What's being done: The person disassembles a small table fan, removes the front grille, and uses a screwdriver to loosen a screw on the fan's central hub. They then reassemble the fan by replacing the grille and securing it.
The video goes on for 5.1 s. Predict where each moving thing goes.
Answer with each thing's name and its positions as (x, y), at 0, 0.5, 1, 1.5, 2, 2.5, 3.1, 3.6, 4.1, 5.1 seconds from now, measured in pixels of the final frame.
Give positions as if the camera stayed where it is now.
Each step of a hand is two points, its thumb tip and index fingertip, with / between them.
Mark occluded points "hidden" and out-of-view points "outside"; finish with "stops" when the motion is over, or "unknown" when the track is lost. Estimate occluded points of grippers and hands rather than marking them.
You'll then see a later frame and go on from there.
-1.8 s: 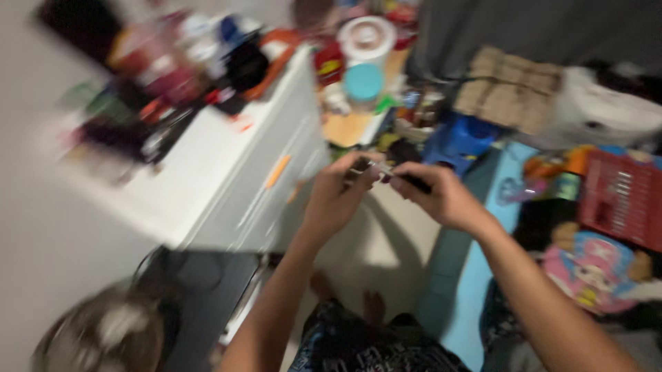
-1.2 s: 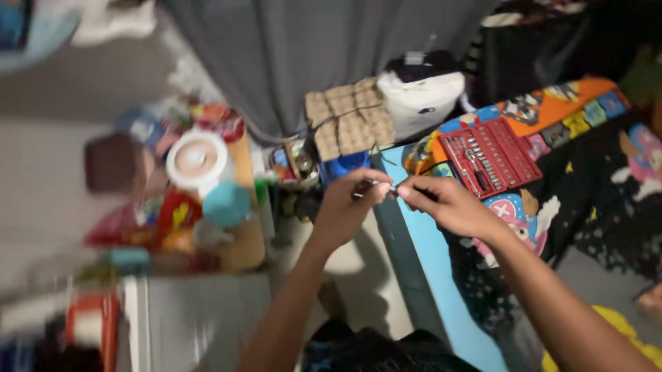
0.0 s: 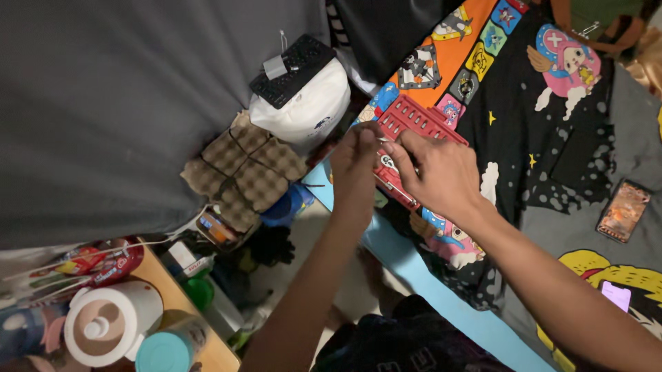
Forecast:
black-handled screwdriver: (403, 153) (434, 153) (429, 149) (431, 152) (435, 151) (445, 150) (445, 150) (445, 150) (445, 150) hidden
small metal screwdriver bit: (379, 139) hidden hidden hidden hidden (397, 142) (459, 121) (455, 119) hidden hidden
left hand: (369, 134)/(381, 138) (361, 113)/(368, 118) (360, 148)/(360, 145) (359, 151)/(361, 150) (373, 150)/(373, 147) (397, 147)/(391, 141) (383, 170)/(381, 165) (367, 174)/(366, 168) (360, 181)/(358, 175) (246, 362)/(236, 350)
right hand: (387, 147)/(405, 158) (430, 161)/(428, 155) (418, 166)/(417, 154) (425, 164)/(420, 158) (415, 147)/(411, 147) (413, 147)/(401, 138) (466, 120)/(466, 117) (459, 117)/(463, 110) (456, 118)/(465, 112) (297, 306)/(273, 286)

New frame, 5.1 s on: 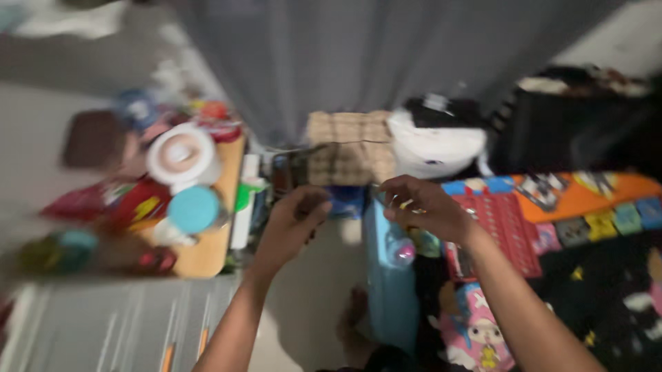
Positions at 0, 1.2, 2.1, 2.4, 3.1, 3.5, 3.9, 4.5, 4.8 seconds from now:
left hand: (328, 207)/(327, 197) outside outside outside outside outside outside unknown
right hand: (387, 215)/(380, 193) outside outside outside outside outside outside outside outside

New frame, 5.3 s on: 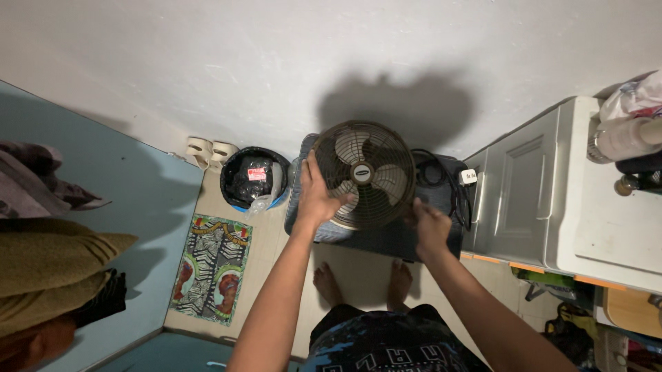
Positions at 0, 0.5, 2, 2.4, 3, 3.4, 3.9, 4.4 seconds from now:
left hand: (355, 199)/(307, 149) (356, 198)/(309, 149) (356, 202)/(311, 148) (353, 203)/(311, 149) (353, 204)/(302, 150) (340, 183)/(304, 143) (347, 177)/(306, 143) (346, 172)/(317, 175)
right hand: (417, 202)/(412, 205) (418, 202)/(417, 204) (417, 200)/(418, 207) (414, 199)/(413, 201) (423, 177)/(427, 180) (379, 139)/(384, 135) (383, 140)/(391, 129) (384, 137)/(396, 125)

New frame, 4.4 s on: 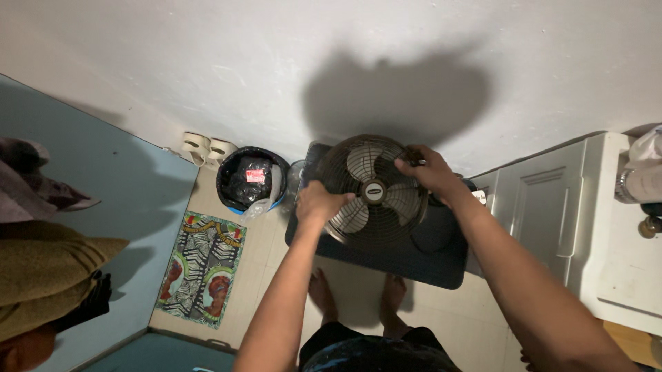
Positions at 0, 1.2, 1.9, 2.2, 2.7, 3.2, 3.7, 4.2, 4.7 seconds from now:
small metal table fan: (370, 191) (368, 203) (367, 211) (366, 214) (366, 217) (363, 208) (351, 201) stops
left hand: (355, 195)/(324, 195) (342, 237)/(308, 208) (368, 242)/(370, 210) (366, 248)/(368, 219) (366, 264)/(374, 243) (351, 232)/(364, 203) (328, 225)/(322, 161) (396, 207)/(314, 171) (376, 206)/(309, 174)
right hand: (396, 162)/(408, 149) (398, 233)/(414, 184) (406, 231)/(411, 201) (405, 233)/(410, 207) (398, 259)/(420, 203) (370, 168)/(362, 182) (388, 187)/(380, 184) (412, 181)/(392, 187) (390, 185)/(375, 198)

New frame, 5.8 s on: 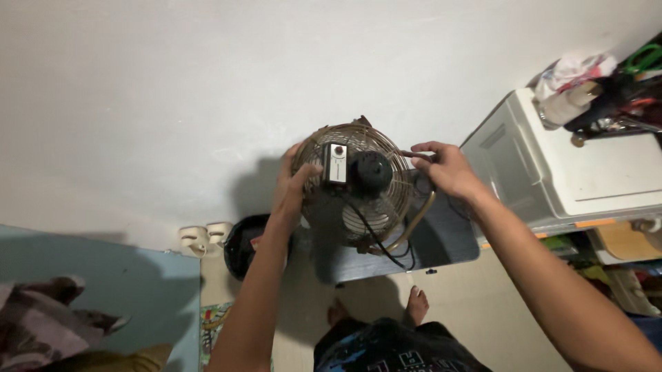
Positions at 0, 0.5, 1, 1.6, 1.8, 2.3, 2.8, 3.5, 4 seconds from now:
small metal table fan: (354, 184) (380, 155) (390, 155) (397, 151) (395, 152) (392, 160) (355, 196) (366, 195) (380, 193)
left hand: (315, 169)/(306, 143) (321, 159)/(319, 123) (333, 161)/(324, 117) (364, 166)/(342, 108) (371, 170)/(346, 104) (395, 192)/(379, 126) (382, 192)/(332, 162) (398, 179)/(340, 170) (395, 189)/(350, 162)
right hand: (415, 158)/(413, 149) (451, 121)/(446, 106) (464, 131)/(463, 109) (435, 143)/(469, 116) (435, 142)/(465, 119) (430, 153)/(413, 178) (400, 204)/(388, 193) (374, 217)/(372, 187) (401, 226)/(389, 172)

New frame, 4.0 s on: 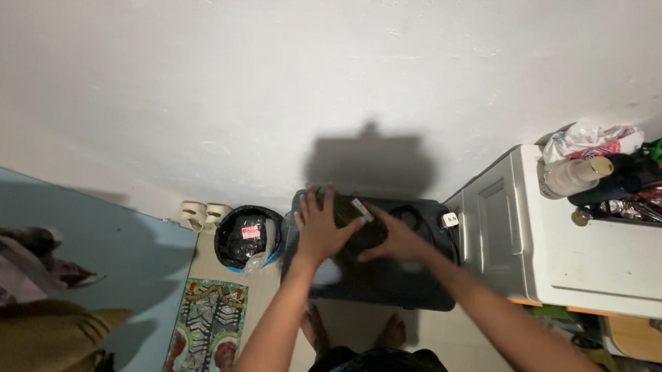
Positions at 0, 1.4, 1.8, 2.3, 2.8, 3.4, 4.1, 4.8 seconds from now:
small metal table fan: (350, 222) (338, 235) (336, 237) (338, 234) (347, 238) (346, 238) (357, 234) (355, 229)
left hand: (364, 223)/(328, 184) (327, 211)/(329, 207) (318, 221)/(320, 216) (322, 267)/(308, 202) (322, 257)/(333, 203) (331, 236)/(336, 192) (345, 218)/(350, 184) (347, 196)/(349, 181)
right hand: (361, 261)/(366, 203) (337, 259)/(362, 200) (338, 260)/(362, 199) (346, 272)/(376, 201) (357, 273)/(375, 207) (376, 244)/(415, 214) (380, 262)/(373, 275) (376, 269)/(370, 280)

